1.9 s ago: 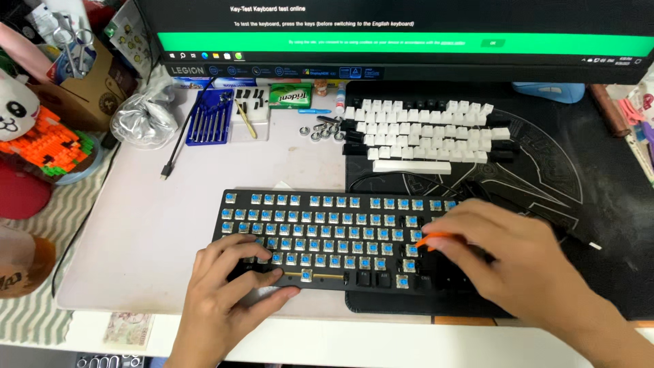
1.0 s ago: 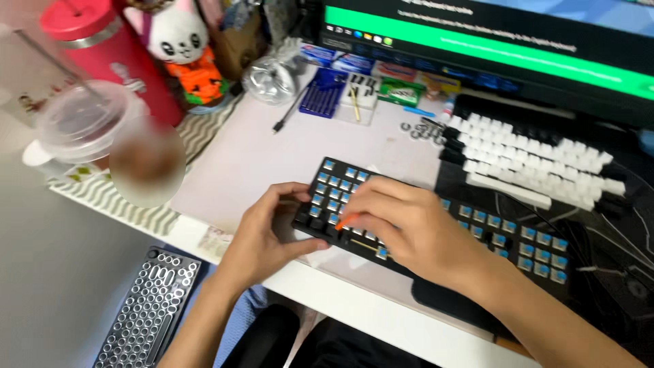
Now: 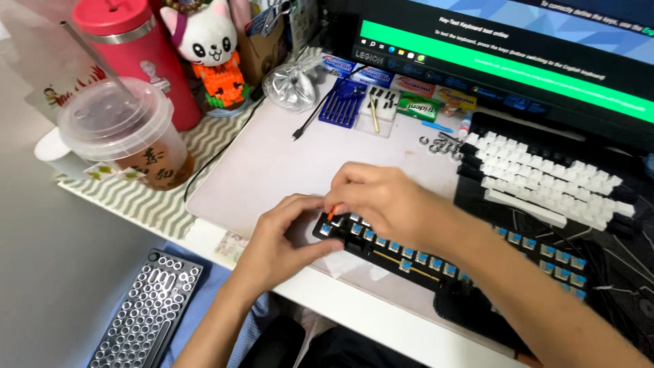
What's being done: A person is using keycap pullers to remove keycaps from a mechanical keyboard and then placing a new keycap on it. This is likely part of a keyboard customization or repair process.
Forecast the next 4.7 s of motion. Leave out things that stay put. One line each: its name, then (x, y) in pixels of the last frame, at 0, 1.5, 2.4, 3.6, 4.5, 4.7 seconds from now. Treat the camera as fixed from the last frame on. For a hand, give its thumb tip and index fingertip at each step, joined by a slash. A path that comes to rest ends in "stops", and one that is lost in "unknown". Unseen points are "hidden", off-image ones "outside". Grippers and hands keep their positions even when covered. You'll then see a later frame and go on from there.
orange keycap puller: (332, 213) (331, 226) (376, 208) (493, 193) (530, 185) (523, 205)
black keycap: hidden hidden (325, 225) (466, 185) stops
left hand: (338, 243)/(332, 209) (338, 240)/(336, 216) (333, 240)/(328, 222) (465, 197)/(461, 181) (474, 196)/(479, 186) (477, 195)/(485, 181)
right hand: (335, 199)/(324, 211) (338, 217)/(325, 229) (390, 201)/(378, 206) (506, 196)/(503, 203) (539, 186)/(533, 186) (536, 208)/(526, 203)

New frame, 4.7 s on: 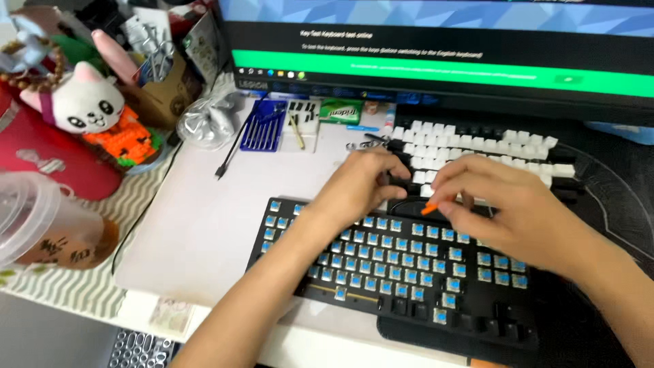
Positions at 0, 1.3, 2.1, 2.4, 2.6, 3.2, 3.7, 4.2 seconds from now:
orange keycap puller: (430, 209) (413, 286) (429, 301) (430, 298) (440, 316) (550, 209) hidden hidden
black keycap: (420, 311) hidden hidden hidden (418, 316) (536, 212) (554, 210) (554, 214)
left hand: (403, 196)/(406, 181) (420, 310)/(421, 277) (397, 317)/(400, 288) (396, 316)/(400, 290) (396, 314)/(401, 290) (432, 294)/(437, 259) (535, 213)/(542, 191) (522, 214)/(527, 194)
right hand: (442, 209)/(432, 206) (441, 287)/(422, 297) (480, 331)/(420, 320) (460, 322)/(422, 320) (448, 335)/(429, 326) (566, 211)/(550, 206) (576, 218)/(569, 230) (579, 223)/(568, 233)

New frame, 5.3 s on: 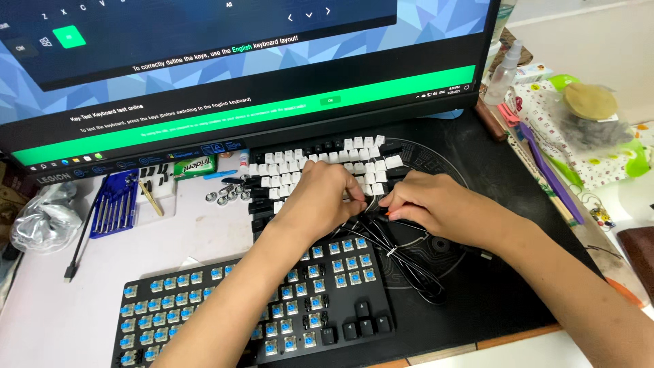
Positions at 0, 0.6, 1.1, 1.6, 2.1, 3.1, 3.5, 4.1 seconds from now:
orange keycap puller: (387, 214) (398, 201) (400, 201) (401, 201) (398, 203) (383, 195) stops
left hand: (358, 208)/(362, 204) (356, 207)/(366, 200) (357, 210)/(371, 198) (360, 217)/(367, 210) (355, 217)/(354, 200) (344, 213)/(344, 201) (361, 213)/(362, 196) (368, 213)/(370, 207)
right hand: (391, 215)/(400, 217) (391, 211)/(387, 207) (393, 214)/(389, 207) (396, 213)/(390, 207) (393, 212)/(383, 208) (371, 204)/(365, 196) (382, 210)/(375, 191) (376, 211)/(375, 198)

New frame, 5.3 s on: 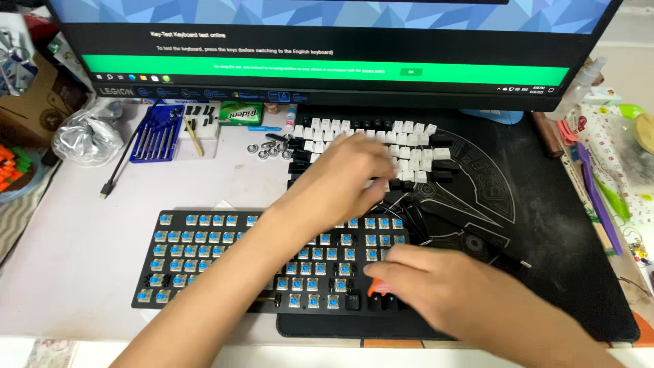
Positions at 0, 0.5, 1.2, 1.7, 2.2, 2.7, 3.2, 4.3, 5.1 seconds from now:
orange keycap puller: (377, 285) (401, 240) (424, 195) (426, 200) (429, 206) (388, 293) (423, 278) hidden (500, 205)
black keycap: (353, 302) (384, 252) (419, 196) (428, 189) stops
left hand: (378, 186)/(379, 194) (350, 319)/(347, 273) (353, 318)/(352, 269) (353, 316)/(354, 268) (358, 323)/(354, 275) (390, 324)/(383, 280) (402, 323)/(389, 289) (391, 323)/(405, 301) (396, 322)/(401, 313)
right hand: (382, 303)/(373, 277) (351, 327)/(353, 314) (435, 203)/(430, 196) (431, 210)/(428, 190) (435, 213)/(427, 204) (397, 298)/(387, 298) (438, 279)/(423, 271) (470, 227)/(468, 237) (498, 206)/(492, 200)

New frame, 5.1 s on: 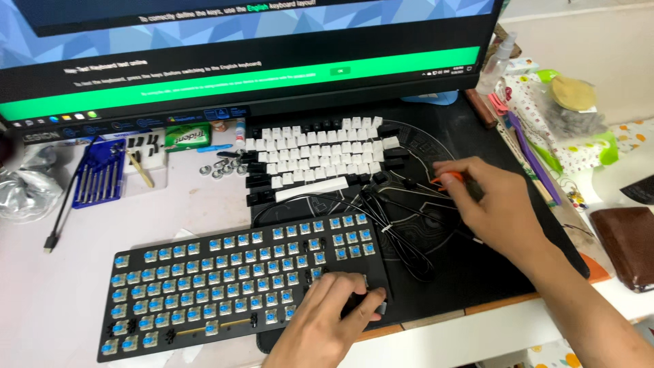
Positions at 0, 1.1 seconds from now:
orange keycap puller: (447, 179) (462, 186)
left hand: (372, 309)/(377, 299) (380, 280)/(384, 253)
right hand: (444, 180)/(439, 176) (461, 180)/(457, 171)

